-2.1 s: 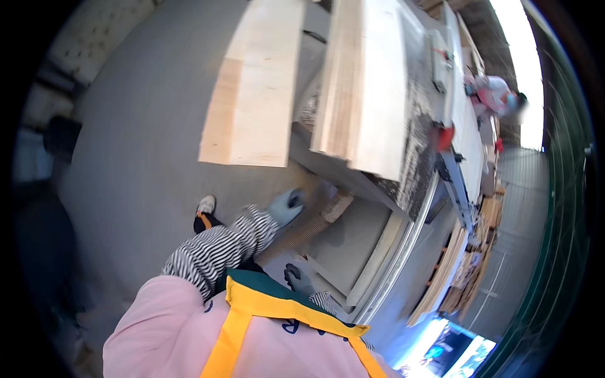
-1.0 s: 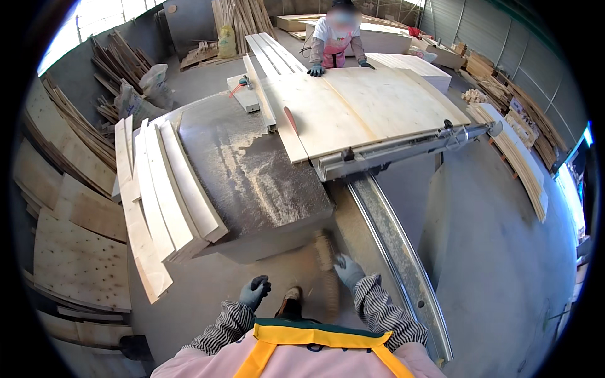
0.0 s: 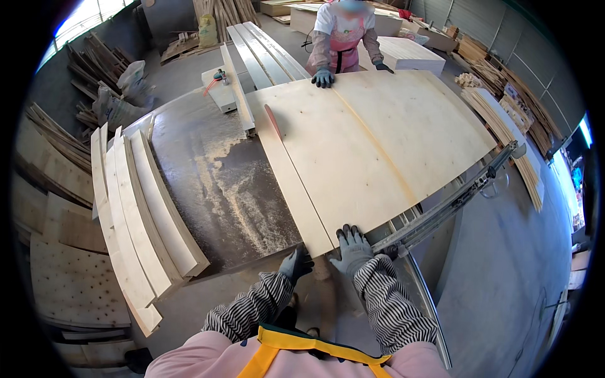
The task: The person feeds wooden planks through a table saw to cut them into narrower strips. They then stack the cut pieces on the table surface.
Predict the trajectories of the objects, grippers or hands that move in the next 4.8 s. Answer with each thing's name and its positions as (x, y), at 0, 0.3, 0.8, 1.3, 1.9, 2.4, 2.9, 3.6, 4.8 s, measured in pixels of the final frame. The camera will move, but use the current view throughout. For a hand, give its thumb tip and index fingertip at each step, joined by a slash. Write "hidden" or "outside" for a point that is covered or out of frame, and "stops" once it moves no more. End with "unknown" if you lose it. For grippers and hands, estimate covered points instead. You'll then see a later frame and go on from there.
large plywood sheet: (383, 145) (400, 173) (434, 220) (157, 230) stops
narrow plywood strip: (286, 175) (294, 194) (307, 218) (312, 244) (205, 226) (171, 221) (163, 210) stops
metal sliding saw carriage with crosscut fence: (440, 210) (440, 210) (440, 210) (469, 272) (449, 267) (279, 229) stops
left hand: (299, 244)/(308, 251) (313, 233)/(312, 244) (327, 266)/(326, 268) (337, 301)/(334, 299) (230, 290)/(235, 285) (194, 296)/(203, 291) (153, 309)/(127, 283) (147, 298)/(135, 284) (147, 293)/(142, 283)

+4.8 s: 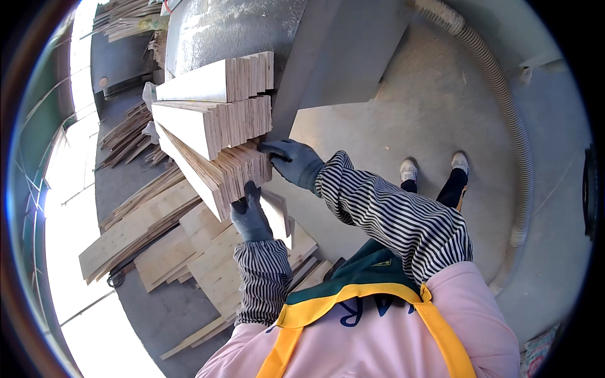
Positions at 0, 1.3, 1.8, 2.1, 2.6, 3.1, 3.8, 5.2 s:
left hand: (247, 187)/(238, 182) (252, 184)/(250, 180) (253, 183)/(260, 191) (255, 184)/(261, 195) (252, 194)/(255, 184) (215, 157)/(235, 135) (207, 149)/(169, 151) outside
right hand: (273, 158)/(264, 146) (254, 164)/(268, 149) (246, 169)/(269, 147) (240, 171)/(270, 147) (247, 167)/(272, 138) (284, 141)/(286, 144) outside outside

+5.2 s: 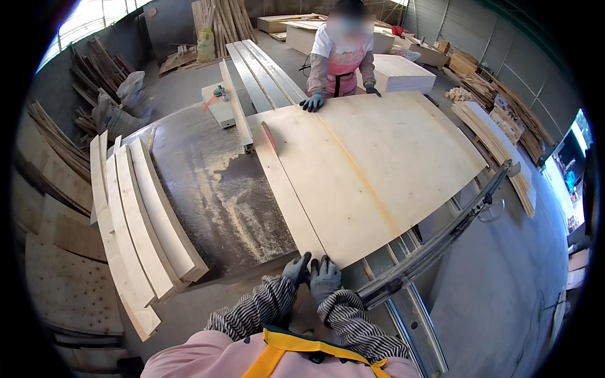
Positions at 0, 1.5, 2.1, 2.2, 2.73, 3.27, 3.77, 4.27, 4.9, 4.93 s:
large plywood sheet: (369, 165) (310, 82) stops
narrow plywood strip: (285, 189) (329, 285) (221, 222) (190, 212) (148, 205) (141, 201) (156, 202) (157, 203) (163, 209) (163, 209)
metal sliding saw carriage with crosscut fence: (440, 244) (459, 264) (430, 214) (427, 203) (353, 113) stops
left hand: (315, 266)/(307, 261) (340, 327)/(338, 322) (265, 280)/(263, 277) (228, 260)/(230, 259) (183, 257)/(194, 259) (159, 316)/(165, 313) (116, 202)/(120, 211) (122, 204)/(129, 207) (123, 302)/(119, 299) (126, 307)/(120, 304)
right hand: (315, 274)/(316, 260) (360, 327)/(366, 314) (334, 267)/(338, 254) (328, 250)/(331, 236) (222, 268)/(216, 255) (198, 256)/(200, 241) (182, 228)/(192, 216) (169, 223)/(182, 217) (299, 306)/(298, 303) (305, 310)/(304, 308)

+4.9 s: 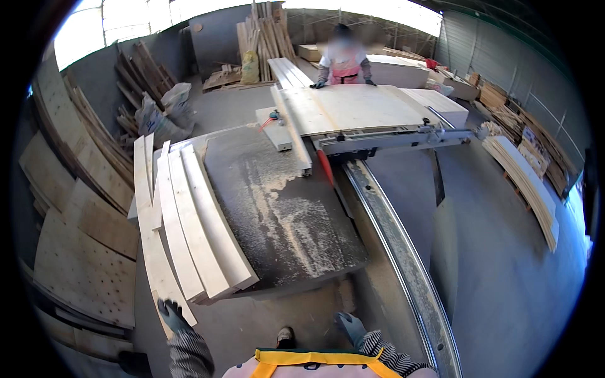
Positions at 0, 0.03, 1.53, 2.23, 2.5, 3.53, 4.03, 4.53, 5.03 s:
large plywood sheet: (357, 106) (357, 106) (357, 106) (357, 106) (393, 157) (408, 197) (415, 213) (426, 215) (359, 113)
narrow plywood strip: hidden hidden (333, 155) (333, 155) (333, 155) (344, 216) (355, 244) (372, 281) (334, 258)
metal sliding saw carriage with crosscut fence: (397, 141) (397, 141) (397, 141) (449, 202) (480, 283) (480, 283) (480, 283) (480, 283) (485, 286)
left hand: (165, 302)/(159, 298) (168, 307)/(161, 303) (314, 333)/(307, 316) (305, 310)/(301, 297) (306, 302)/(303, 292) (345, 274)/(350, 280) (363, 281)/(357, 284) (377, 319)/(366, 321) (355, 307)/(351, 302)
right hand: (339, 316)/(337, 314) (344, 320)/(341, 319) (377, 340)/(378, 335) (361, 220)/(366, 207) (358, 197)/(364, 187) (377, 258)/(390, 244) (387, 288)/(401, 272) (388, 305)/(404, 284) (397, 337)/(409, 319)

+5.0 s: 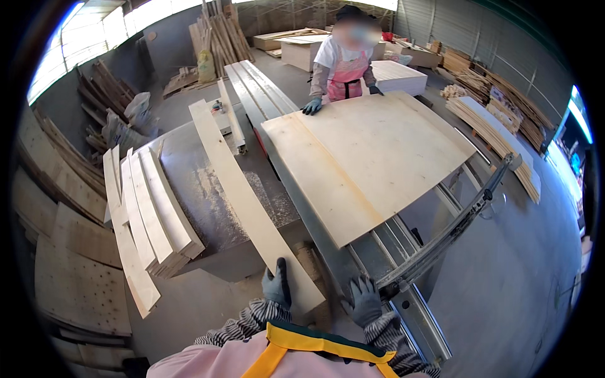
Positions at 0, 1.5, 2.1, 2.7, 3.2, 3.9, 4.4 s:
narrow plywood strip: (246, 208) (149, 192) (155, 196) (160, 196) stops
metal sliding saw carriage with crosscut fence: (449, 236) (326, 109) stops
left hand: (279, 260)/(281, 259) (157, 239)/(138, 220) (164, 263)/(155, 243) (165, 265)/(155, 247) (239, 300)/(231, 274) (277, 318)/(270, 295) unknown
right hand: (343, 296)/(353, 276) (190, 254)/(179, 232) (191, 250)/(182, 232) (194, 253)/(192, 232) (294, 301)/(299, 287) (326, 315)/(328, 304) (320, 308)/(324, 299)

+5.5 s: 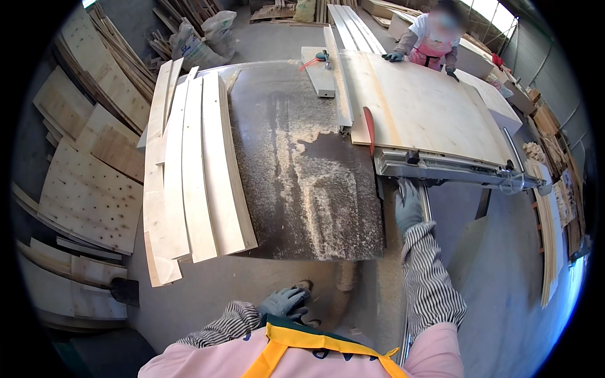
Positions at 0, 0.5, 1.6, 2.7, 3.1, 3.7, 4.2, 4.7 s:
large plywood sheet: (430, 106) (436, 120) (470, 186) (480, 247) stops
narrow plywood strip: (356, 102) (356, 102) (356, 102) (400, 299) (382, 261) (223, 173) (206, 166) (173, 140)
metal sliding saw carriage with crosscut fence: (449, 173) (461, 188) (461, 188) (494, 337) (495, 330) (484, 273) (463, 207) (463, 207)
left hand: (304, 313)/(306, 292) (304, 307)/(306, 287) (351, 261)/(352, 262) (373, 310)/(362, 310) (357, 301)/(355, 298) (228, 209)/(234, 219) (221, 217)/(202, 201) (182, 234)/(160, 206)
right hand: (398, 196)/(406, 182) (394, 176)/(398, 160) (386, 272)/(399, 251) (381, 340)/(394, 324) (387, 340)/(398, 330) (387, 272)/(396, 262) (262, 264)/(266, 227) (226, 243)/(224, 218)

